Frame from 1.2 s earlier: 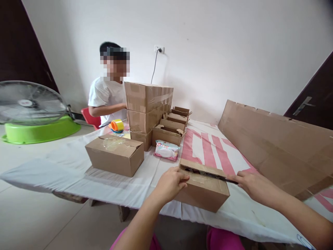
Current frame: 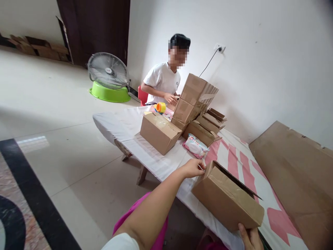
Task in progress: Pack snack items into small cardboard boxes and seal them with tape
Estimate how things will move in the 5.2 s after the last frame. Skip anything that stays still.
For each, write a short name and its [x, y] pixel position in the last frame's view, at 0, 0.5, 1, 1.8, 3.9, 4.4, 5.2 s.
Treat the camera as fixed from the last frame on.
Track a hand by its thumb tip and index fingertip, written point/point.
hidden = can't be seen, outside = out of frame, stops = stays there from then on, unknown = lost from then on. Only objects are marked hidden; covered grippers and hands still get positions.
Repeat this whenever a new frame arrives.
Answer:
small cardboard box: [228, 197] [228, 197] [228, 197] [226, 189] [226, 189] [226, 195] [232, 195]
left hand: [202, 174]/[205, 171] [201, 173]/[202, 174] [201, 173]/[203, 173] [237, 206]/[239, 210] [250, 238]/[263, 245] [215, 162]/[210, 170] [222, 189]/[226, 176]
right hand: [241, 223]/[242, 211] [239, 223]/[241, 212] [239, 224]/[240, 212] [273, 243]/[250, 239] outside [281, 225]/[270, 211] [258, 209]/[259, 209]

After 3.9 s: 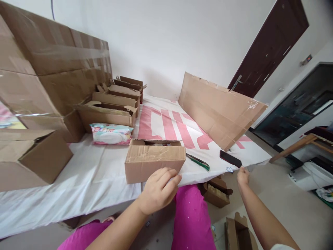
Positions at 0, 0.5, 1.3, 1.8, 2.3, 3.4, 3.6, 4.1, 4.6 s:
small cardboard box: [155, 160] [158, 160] [163, 156] [160, 157] [159, 159] [112, 148] stops
white and brown snack packet: hidden hidden [156, 153] [157, 152] [157, 156] [176, 166] [181, 157] [188, 130] [150, 172]
left hand: [174, 181]/[182, 179] [119, 145]/[125, 155] [144, 163]/[142, 149] [142, 173]/[133, 159] [142, 173]/[133, 167] [167, 172]/[164, 162] [172, 159]/[168, 154] [177, 130]/[176, 125] [135, 180]/[134, 168]
right hand: [239, 162]/[238, 165] [193, 152]/[188, 146] [179, 154]/[181, 152] [172, 156]/[169, 148] [170, 152]/[171, 153] [185, 173]/[187, 164] [193, 161]/[194, 153] [189, 137]/[188, 131] unknown

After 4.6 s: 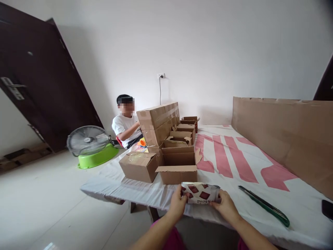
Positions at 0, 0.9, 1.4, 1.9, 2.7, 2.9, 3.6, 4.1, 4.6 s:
small cardboard box: [177, 165] [179, 159] stops
white and brown snack packet: [200, 193] [179, 186] stops
left hand: [189, 195]/[188, 185] [163, 160]/[160, 153] [163, 157]/[160, 152] [163, 158]/[165, 155] [166, 161]/[168, 160] [171, 162]/[173, 163] [175, 163]/[176, 166] [176, 164]/[177, 166] [174, 164]/[174, 165]

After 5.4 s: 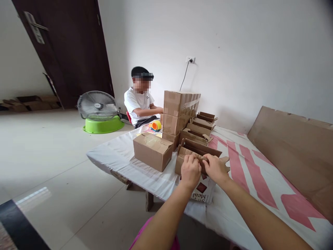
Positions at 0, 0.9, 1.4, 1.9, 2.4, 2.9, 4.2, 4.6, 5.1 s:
left hand: [197, 162]/[199, 164] [196, 161]/[197, 162] [195, 160]/[197, 161] [193, 159]/[195, 161] [196, 161]/[198, 164] [195, 162]/[198, 160] [194, 161]/[198, 161] [193, 160]/[194, 158] [194, 162]/[197, 164]

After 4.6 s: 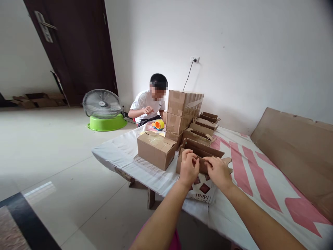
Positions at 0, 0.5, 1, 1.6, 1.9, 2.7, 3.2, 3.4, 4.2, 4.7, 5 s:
left hand: [197, 160]/[198, 158] [198, 162]/[200, 164] [197, 163]/[199, 164] [197, 161]/[199, 162] [194, 161]/[197, 162] [190, 159]/[192, 159] [182, 156]/[184, 156] [189, 156]/[187, 155] [176, 150]/[177, 152] [188, 161]/[194, 161] [199, 166]/[205, 156]
right hand: [207, 161]/[202, 160] [206, 163]/[201, 162] [206, 163]/[201, 161] [206, 162]/[202, 161] [206, 162]/[203, 160] [207, 160]/[202, 159] [210, 159]/[206, 157] [211, 159]/[207, 158] [213, 159]/[210, 158] [214, 153]/[212, 148] [209, 160]/[210, 150]

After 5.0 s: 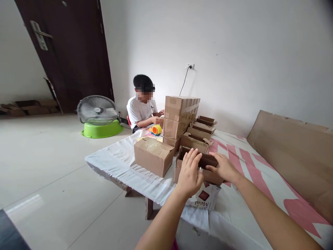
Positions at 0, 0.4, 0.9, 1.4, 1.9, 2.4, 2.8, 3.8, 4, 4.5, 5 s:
small cardboard box: [200, 167] [201, 171] [199, 173] [199, 171] [199, 170] [199, 171] [199, 171] [199, 173] [198, 174] [199, 171] [200, 171]
left hand: [198, 171]/[203, 161] [198, 175]/[200, 176] [201, 173]/[196, 170] [201, 173]/[196, 171] [202, 173]/[196, 171] [202, 173]/[196, 170] [202, 173]/[196, 171] [202, 173]/[195, 169] [202, 173]/[195, 166] [202, 171]/[195, 162] [202, 171]/[194, 161]
right hand: [207, 164]/[208, 154] [208, 175]/[206, 173] [206, 159]/[204, 159] [198, 158]/[200, 159] [198, 157]/[199, 158] [196, 155]/[192, 157] [198, 153]/[192, 152] [193, 157]/[192, 156] [196, 158]/[195, 158] [197, 157]/[195, 158] [203, 163]/[200, 165]

